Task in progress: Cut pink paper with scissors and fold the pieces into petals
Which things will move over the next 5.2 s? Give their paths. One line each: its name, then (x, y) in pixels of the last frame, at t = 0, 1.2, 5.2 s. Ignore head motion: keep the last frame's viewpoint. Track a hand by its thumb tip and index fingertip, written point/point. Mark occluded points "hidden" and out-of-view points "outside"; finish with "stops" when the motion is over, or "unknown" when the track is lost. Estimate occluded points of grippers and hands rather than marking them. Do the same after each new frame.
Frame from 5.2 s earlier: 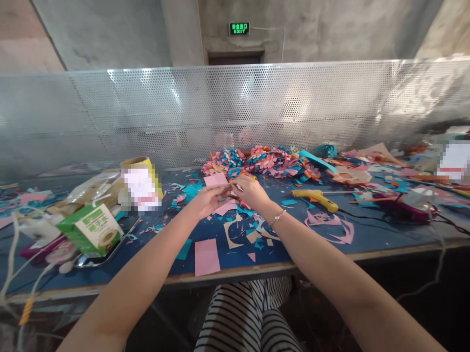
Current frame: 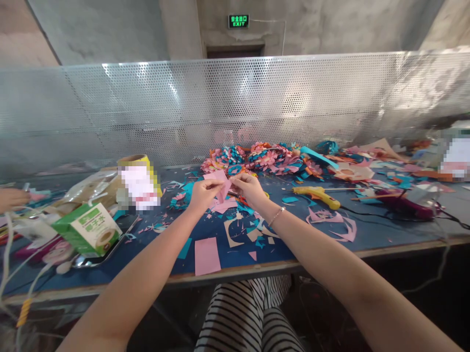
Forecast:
pink paper piece: (223, 190) (222, 190) (215, 179)
left hand: (223, 186)/(225, 183) (221, 186)/(221, 184) (317, 235)/(321, 219)
right hand: (231, 178)/(233, 181) (219, 196)/(225, 195) (156, 213)/(153, 216)

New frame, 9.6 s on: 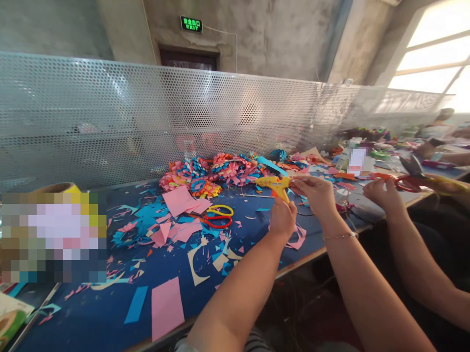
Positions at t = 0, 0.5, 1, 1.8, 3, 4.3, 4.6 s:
yellow hot glue gun: (276, 185) (281, 184) (283, 185) (281, 185) (272, 188) (271, 204) (269, 206)
right hand: (293, 181)/(293, 179) (315, 178)/(296, 178) (308, 181)/(296, 179) (303, 182)/(295, 179) (275, 192)/(277, 195) (280, 203)/(279, 208) (269, 203)/(266, 200)

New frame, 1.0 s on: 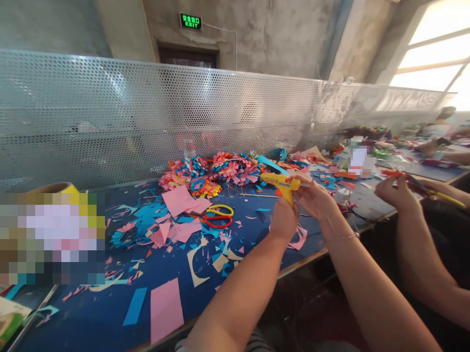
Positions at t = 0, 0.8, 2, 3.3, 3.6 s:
yellow hot glue gun: (283, 185) (281, 184) (272, 186) (271, 203) (269, 205)
right hand: (309, 180)/(296, 178) (304, 182)/(296, 178) (275, 191)/(278, 195) (280, 203)/(280, 207) (269, 202)/(266, 199)

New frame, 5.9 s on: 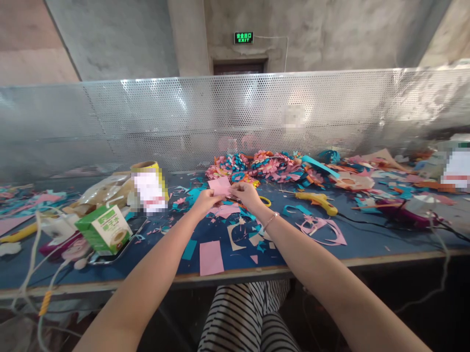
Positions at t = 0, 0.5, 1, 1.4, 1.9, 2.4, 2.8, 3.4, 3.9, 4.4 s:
pink paper piece: (220, 187) (220, 187) (222, 187) (219, 185) (210, 183) (204, 182) (200, 180) stops
red and yellow handled scissors: (259, 202) (259, 202) (259, 202) (259, 202) (246, 202) (243, 195) (236, 195) (232, 196) stops
left hand: (227, 195)/(225, 197) (227, 194)/(222, 197) (224, 192)/(219, 197) (222, 186)/(219, 189) (217, 185)/(214, 189) (210, 185)/(207, 186) (207, 182)/(202, 184) stops
right hand: (227, 190)/(231, 190) (228, 187)/(232, 188) (232, 186)/(236, 186) (226, 194)/(231, 192) (240, 205)/(251, 198) (241, 198)/(246, 200) (228, 195)/(233, 199) (227, 197)/(228, 200) (226, 198)/(231, 202) (225, 199)/(232, 204)

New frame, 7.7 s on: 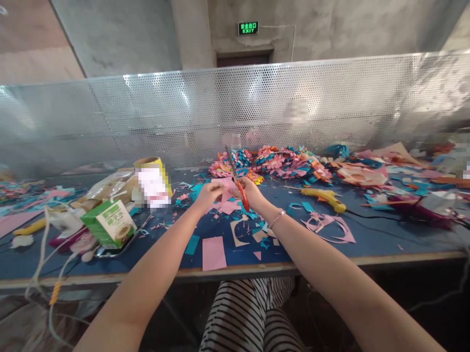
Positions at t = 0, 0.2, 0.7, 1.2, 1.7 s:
pink paper piece: (225, 187) (227, 183) (213, 175) stops
left hand: (227, 187)/(224, 192) (228, 187)/(223, 190) (213, 175)/(211, 179) (215, 176)/(213, 179) (217, 176)/(215, 179)
right hand: (227, 192)/(235, 185) (228, 188)/(237, 184) (227, 196)/(237, 194) stops

